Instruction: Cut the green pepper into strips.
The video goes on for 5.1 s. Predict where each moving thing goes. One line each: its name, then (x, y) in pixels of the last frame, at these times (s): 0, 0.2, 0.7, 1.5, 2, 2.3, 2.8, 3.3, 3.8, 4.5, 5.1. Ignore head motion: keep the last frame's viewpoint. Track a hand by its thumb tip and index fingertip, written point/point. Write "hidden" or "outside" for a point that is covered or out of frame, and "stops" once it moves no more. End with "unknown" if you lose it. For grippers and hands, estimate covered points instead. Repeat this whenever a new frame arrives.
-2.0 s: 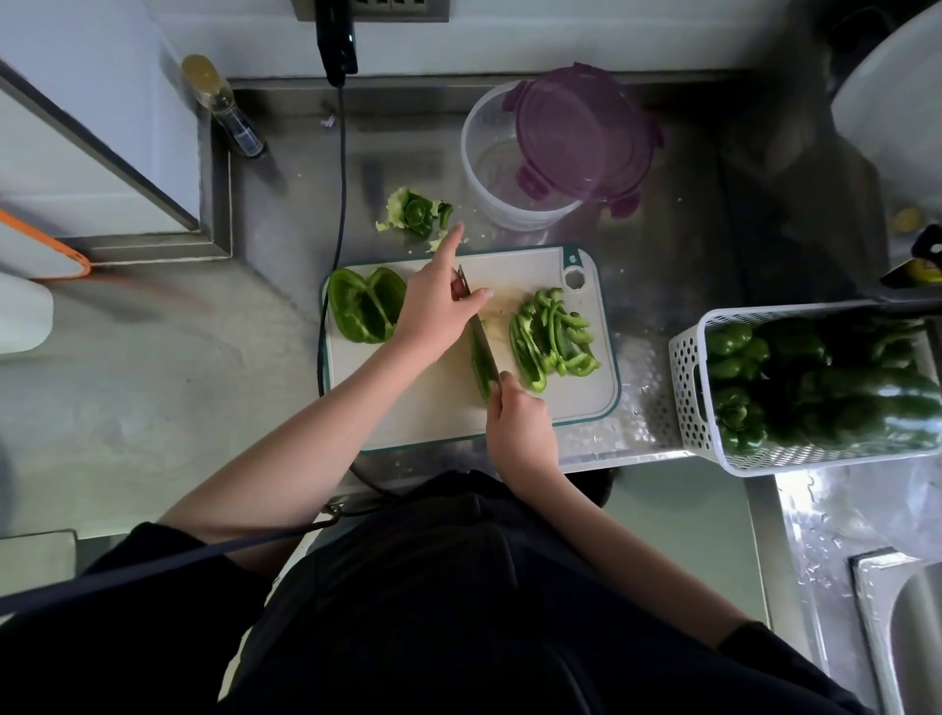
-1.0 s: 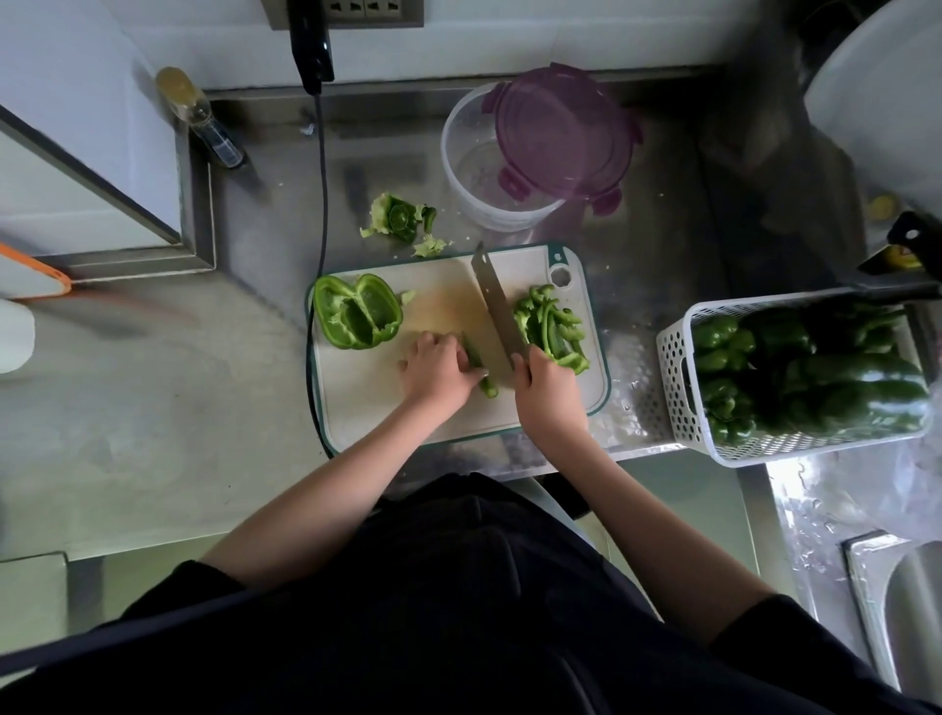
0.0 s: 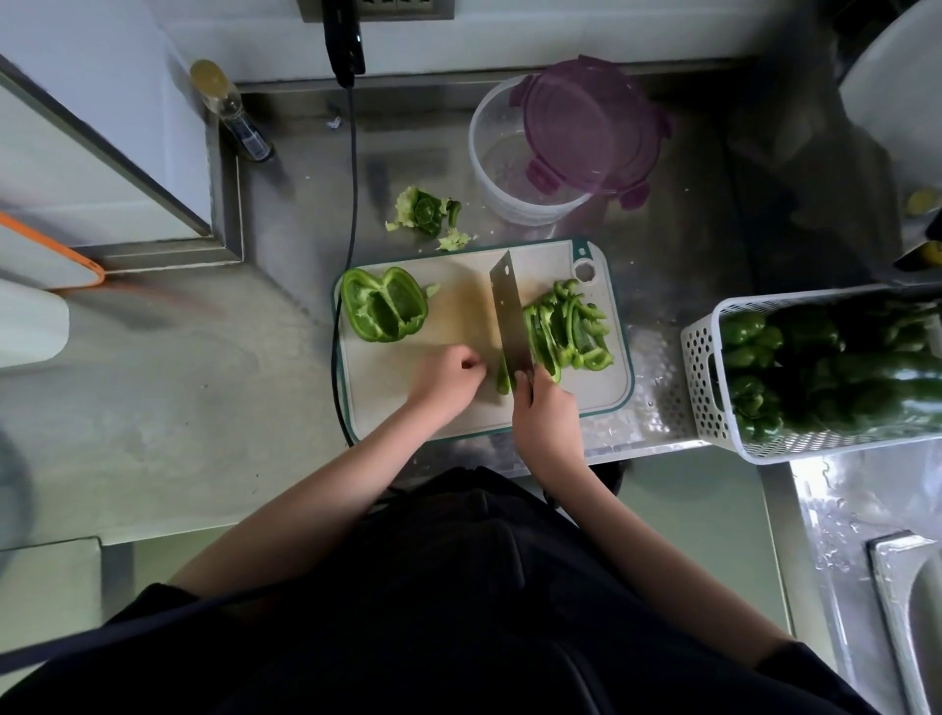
cleaver with black handle: (514, 330) (514, 329) (524, 328) (522, 330) (518, 330) (513, 333) (528, 325) (555, 307) (555, 328) (562, 299) (545, 290)
small green pepper piece: (502, 372) (502, 372) (507, 366) (508, 371) (509, 372) (506, 371) (502, 367) (506, 344) (521, 352) (526, 379) (524, 381)
left hand: (482, 362)/(483, 377) (489, 367)/(490, 375) (495, 379)/(502, 390) (496, 379)/(505, 385) (494, 379)/(505, 385) (493, 381)/(501, 384) (494, 374)/(499, 386) (511, 361)/(492, 358) (510, 358)/(500, 356) (527, 365)/(520, 357) (519, 367)/(523, 366)
right hand: (522, 370)/(520, 394) (522, 374)/(519, 398) (530, 373)/(526, 394) (526, 376)/(521, 394) (523, 375)/(522, 396) (518, 375)/(515, 397) (534, 341)/(530, 363) (563, 341)/(562, 371) (564, 356)/(567, 387) (524, 341)/(553, 370) (523, 348)/(546, 364)

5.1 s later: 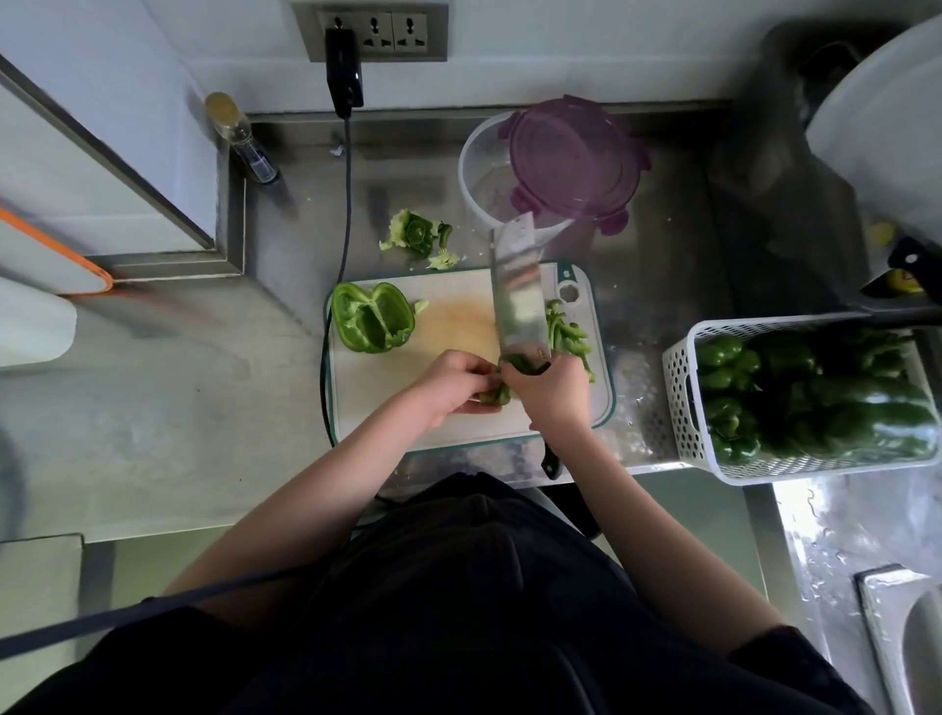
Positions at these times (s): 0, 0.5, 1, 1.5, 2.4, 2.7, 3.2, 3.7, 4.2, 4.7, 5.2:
cleaver with black handle: (524, 307) (529, 305) (531, 317) (495, 349) (468, 339) (473, 336) (472, 339) (466, 328) (468, 336) (480, 348) (511, 316)
small green pepper piece: (499, 392) (501, 380) (474, 362) (470, 368) (466, 365) (466, 365) (466, 365) (466, 365) (465, 356) (479, 368) (462, 362)
left hand: (499, 381)/(503, 380) (500, 369)/(500, 373) (472, 368)/(469, 365) (455, 382)/(452, 379) (461, 395)/(460, 394) (461, 394)/(459, 394) (459, 395)/(459, 393) (458, 389)/(460, 390) (485, 377)/(466, 405) (476, 374)/(470, 378) (471, 373)/(453, 387)
right hand: (502, 362)/(524, 378) (508, 347)/(527, 363) (518, 359)/(537, 383) (501, 375)/(501, 391) (481, 382)/(485, 389) (490, 375)/(495, 383) (494, 376)/(500, 389) (488, 361)/(494, 379) (492, 371)/(501, 390) (504, 378)/(516, 394) (530, 352)/(539, 375)

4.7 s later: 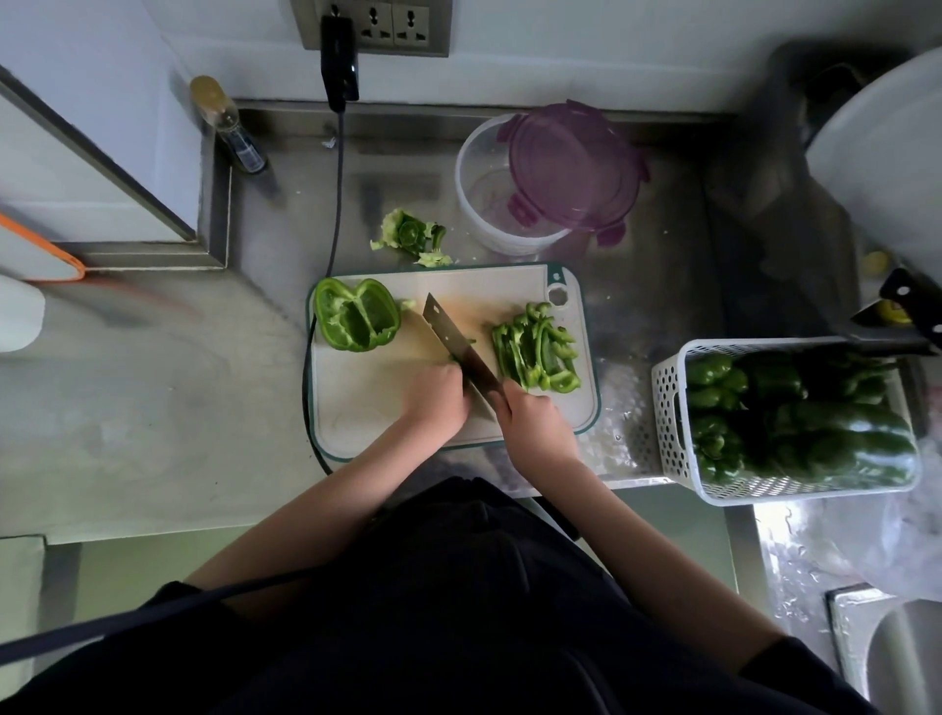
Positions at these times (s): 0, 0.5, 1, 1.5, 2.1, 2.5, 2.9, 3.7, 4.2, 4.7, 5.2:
cleaver with black handle: (469, 357) (502, 327) (551, 349) (601, 345) (550, 313) (508, 309) (483, 310) (475, 340) (456, 347) (446, 350) (446, 343)
green pepper half: (356, 314) (356, 314) (356, 314) (356, 314) (353, 304) (349, 308) (410, 344) (428, 370) (425, 373) (428, 371) (433, 369)
left hand: (464, 381)/(458, 385) (459, 382)/(441, 395) (474, 354)/(484, 335) (472, 364)/(482, 345) (395, 349)/(395, 320) (347, 358)/(356, 337) (400, 406)/(407, 385) (421, 372)/(410, 340) (413, 366)/(405, 354) (411, 361)/(406, 345) (418, 366)/(408, 345)
right hand: (493, 388)/(504, 406) (520, 365)/(528, 388) (568, 377)/(567, 403) (605, 372)/(598, 393) (568, 357)/(569, 374) (529, 350)/(533, 375) (501, 357)/(504, 376) (489, 379)/(492, 407) (470, 388)/(474, 409) (464, 402)/(468, 411) (465, 387)/(466, 401)

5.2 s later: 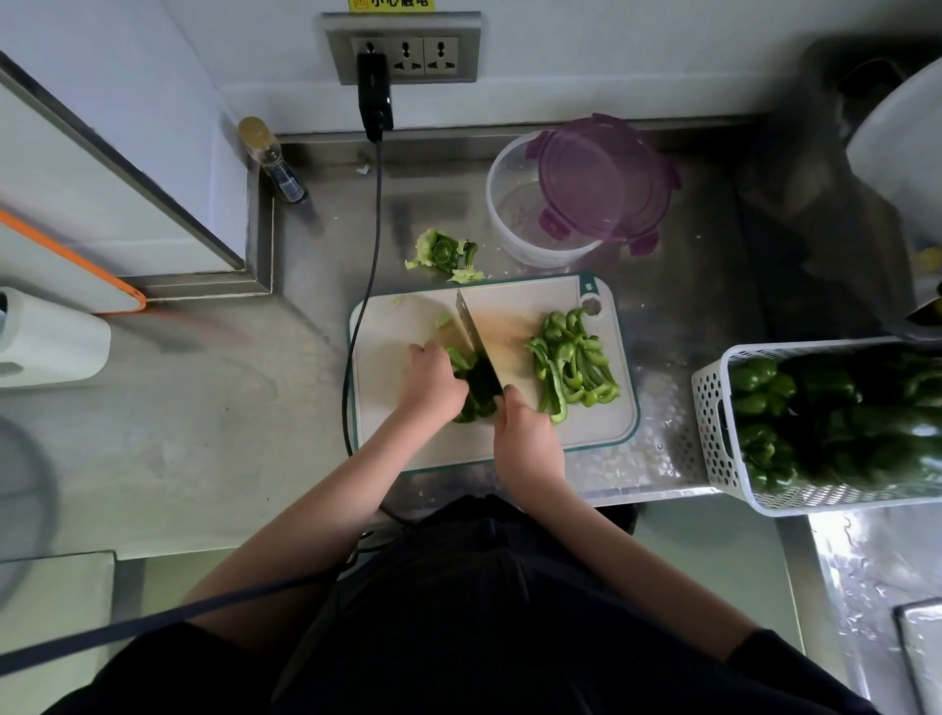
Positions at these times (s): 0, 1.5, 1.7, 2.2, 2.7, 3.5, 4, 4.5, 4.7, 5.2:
cleaver with black handle: (483, 357) (495, 348) (518, 356) (494, 364) (480, 360) (470, 351) (491, 350) (474, 347) (467, 341) (467, 349)
green pepper half: (471, 383) (441, 337) (443, 379) (450, 380) stops
left hand: (456, 381)/(445, 360) (414, 363)/(429, 331) (409, 428)/(429, 403) (464, 407)/(454, 354) (456, 406)/(463, 374) (457, 400)/(458, 373) (457, 404)/(456, 375) (450, 406)/(452, 376) stops
right hand: (504, 401)/(505, 414) (513, 384)/(511, 399) (527, 386)/(528, 409) (499, 396)/(496, 420) (489, 401)/(492, 417) (477, 393)/(481, 411) (494, 388)/(493, 411) (481, 384)/(482, 410) (478, 387)/(479, 408) (476, 395)/(477, 410)

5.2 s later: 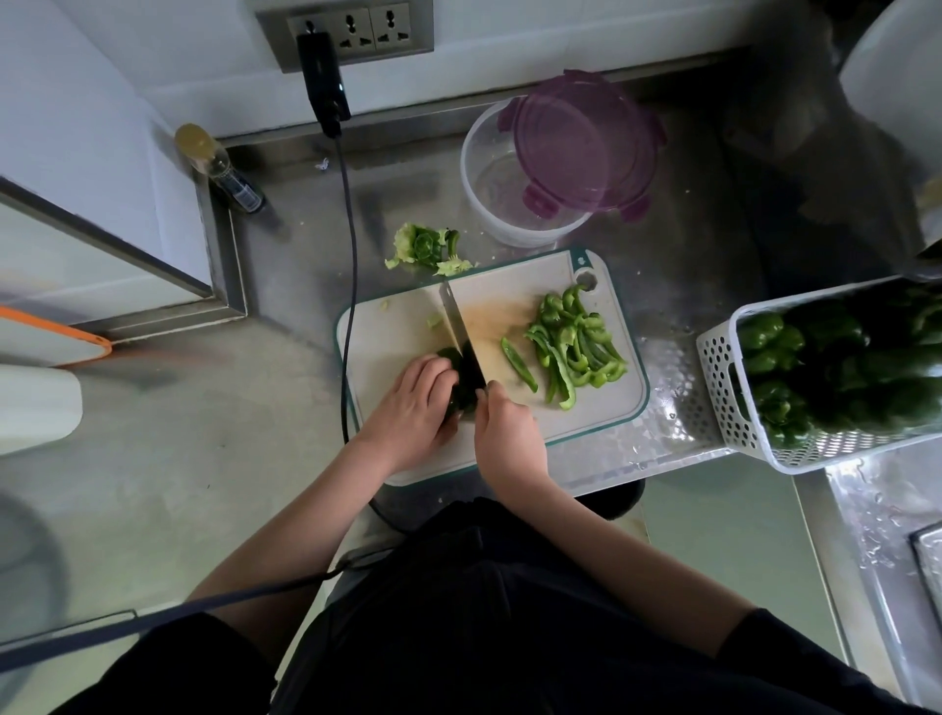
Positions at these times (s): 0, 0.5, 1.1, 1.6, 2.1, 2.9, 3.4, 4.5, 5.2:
cleaver with black handle: (467, 348) (524, 339) (513, 347) (560, 329) (529, 347) (468, 354) (494, 352) (459, 379) (507, 289)
green pepper half: (455, 380) (452, 384) (448, 381) (452, 394) (445, 396) (444, 381) (444, 379) (400, 405) (436, 410)
left hand: (455, 410)/(451, 377) (454, 424)/(450, 371) (475, 393)/(447, 345) (486, 379)/(471, 332) (460, 362)/(465, 394) (451, 408)/(424, 375) (436, 419)/(439, 389) (399, 448)/(380, 434) (430, 448)/(407, 436)
right hand: (483, 395)/(486, 410) (537, 373)/(541, 404) (529, 392)/(546, 407) (568, 368)/(573, 394) (541, 385)/(553, 408) (489, 396)/(496, 412) (511, 394)/(514, 406) (486, 417)/(495, 434) (548, 298)/(564, 318)

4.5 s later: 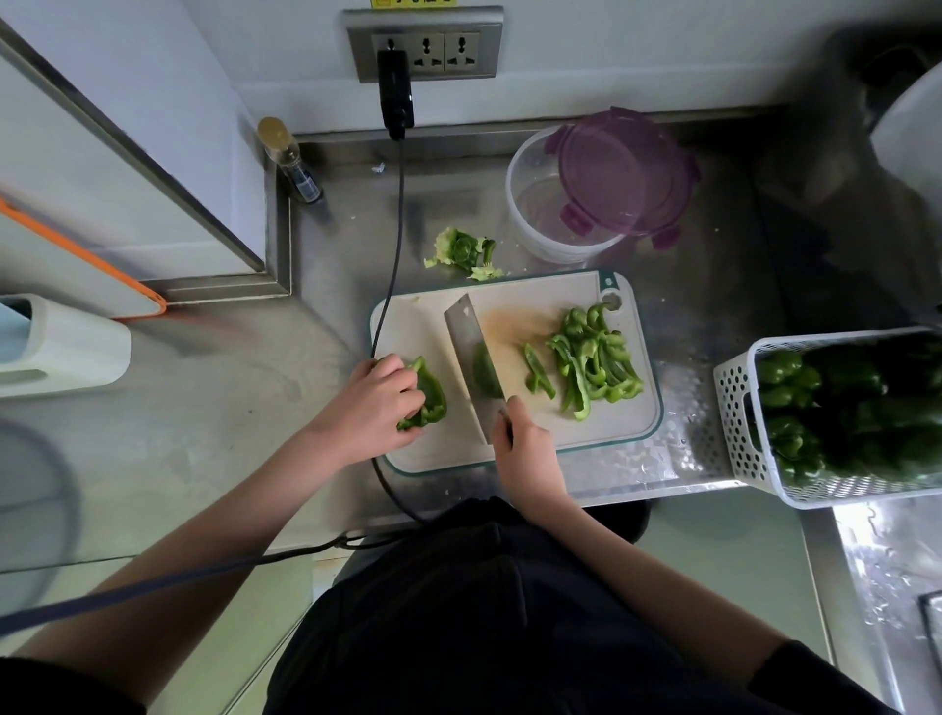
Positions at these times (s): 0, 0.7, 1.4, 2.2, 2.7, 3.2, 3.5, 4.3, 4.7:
cleaver with black handle: (481, 374) (537, 294) (552, 273) (560, 269) (578, 264) (505, 352) (496, 352) (517, 354) (497, 350)
green pepper half: (421, 394) (456, 402) (444, 406) (445, 395) (458, 380) (478, 379) stops
left hand: (415, 435)/(399, 418) (445, 438)/(425, 422) (436, 441)/(417, 425) (436, 432)/(418, 415) (453, 419)/(434, 403) (474, 417)/(462, 396) (478, 418)/(465, 390) (469, 421)/(456, 402) (470, 422)/(456, 405)
right hand: (502, 414)/(509, 431) (575, 306)/(588, 327) (592, 258)/(588, 244) (600, 264)/(611, 267) (620, 267)/(634, 267) (527, 383)/(531, 384) (512, 400)/(517, 400) (528, 381)/(532, 396) (508, 386)/(514, 396)

